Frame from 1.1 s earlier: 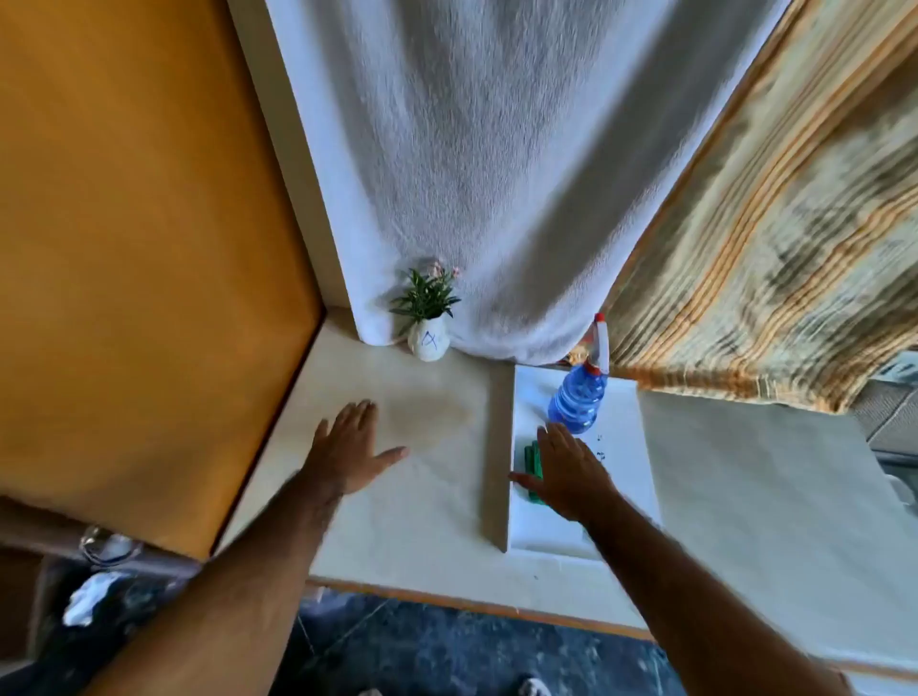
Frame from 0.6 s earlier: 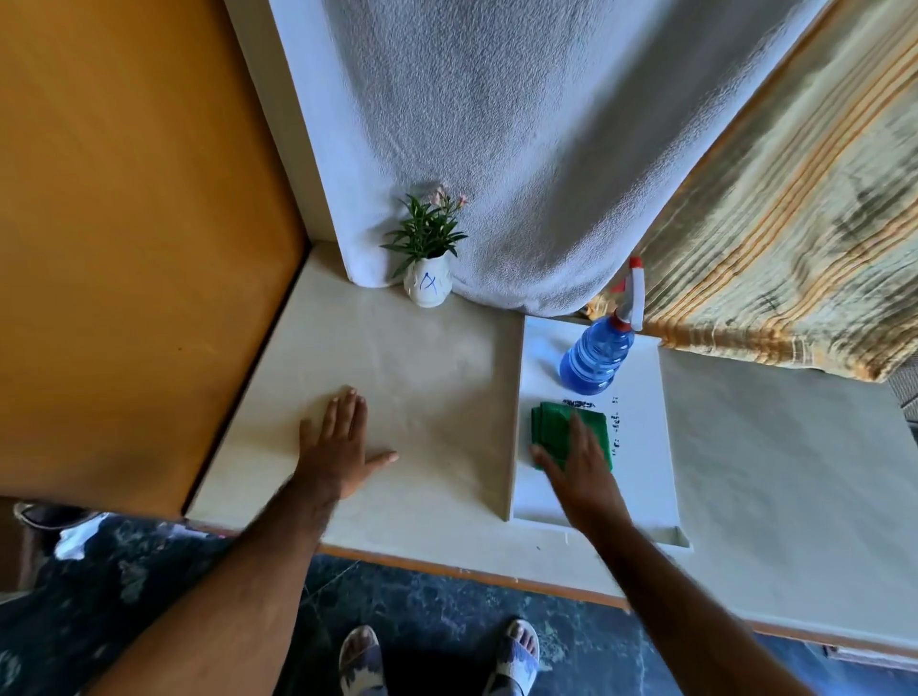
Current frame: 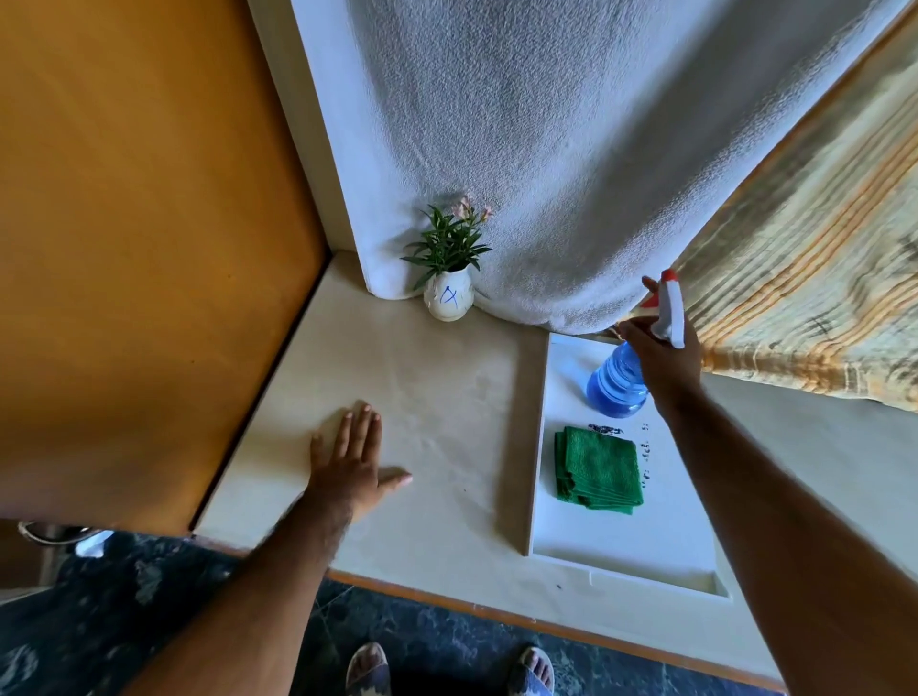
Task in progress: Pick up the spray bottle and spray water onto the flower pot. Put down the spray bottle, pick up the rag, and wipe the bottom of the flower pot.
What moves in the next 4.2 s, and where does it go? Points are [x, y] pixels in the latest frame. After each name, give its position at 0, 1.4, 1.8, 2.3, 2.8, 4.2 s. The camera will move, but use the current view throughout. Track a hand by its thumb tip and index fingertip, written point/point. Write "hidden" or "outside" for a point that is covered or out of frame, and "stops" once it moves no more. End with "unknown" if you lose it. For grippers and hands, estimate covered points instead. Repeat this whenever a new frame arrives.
blue spray bottle: [630, 372] [484, 400] [481, 403] [486, 408] [584, 326] [618, 353]
right hand: [625, 332]/[652, 282] [447, 336]/[455, 339] [446, 341]/[450, 352] [462, 340]/[463, 346] [593, 279]/[602, 251] [600, 493]/[586, 448]

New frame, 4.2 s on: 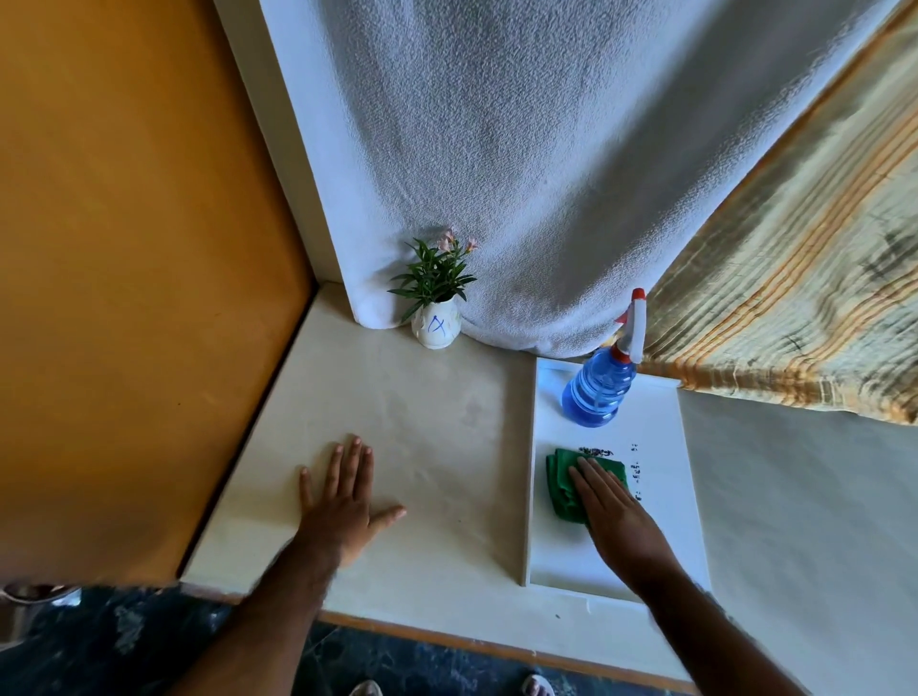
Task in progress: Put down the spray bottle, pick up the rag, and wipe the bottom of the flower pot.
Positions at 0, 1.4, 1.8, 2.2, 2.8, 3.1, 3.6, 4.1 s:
folded green rag: [582, 485] [397, 343] [418, 352] [416, 326] [415, 324] [420, 352] [406, 335] [411, 358]
right hand: [594, 517]/[579, 472] [428, 363]/[404, 354] [461, 371]/[425, 354] [456, 345]/[422, 328] [457, 344]/[424, 324] [459, 374]/[425, 355] [436, 347]/[412, 342] [451, 377]/[414, 353]

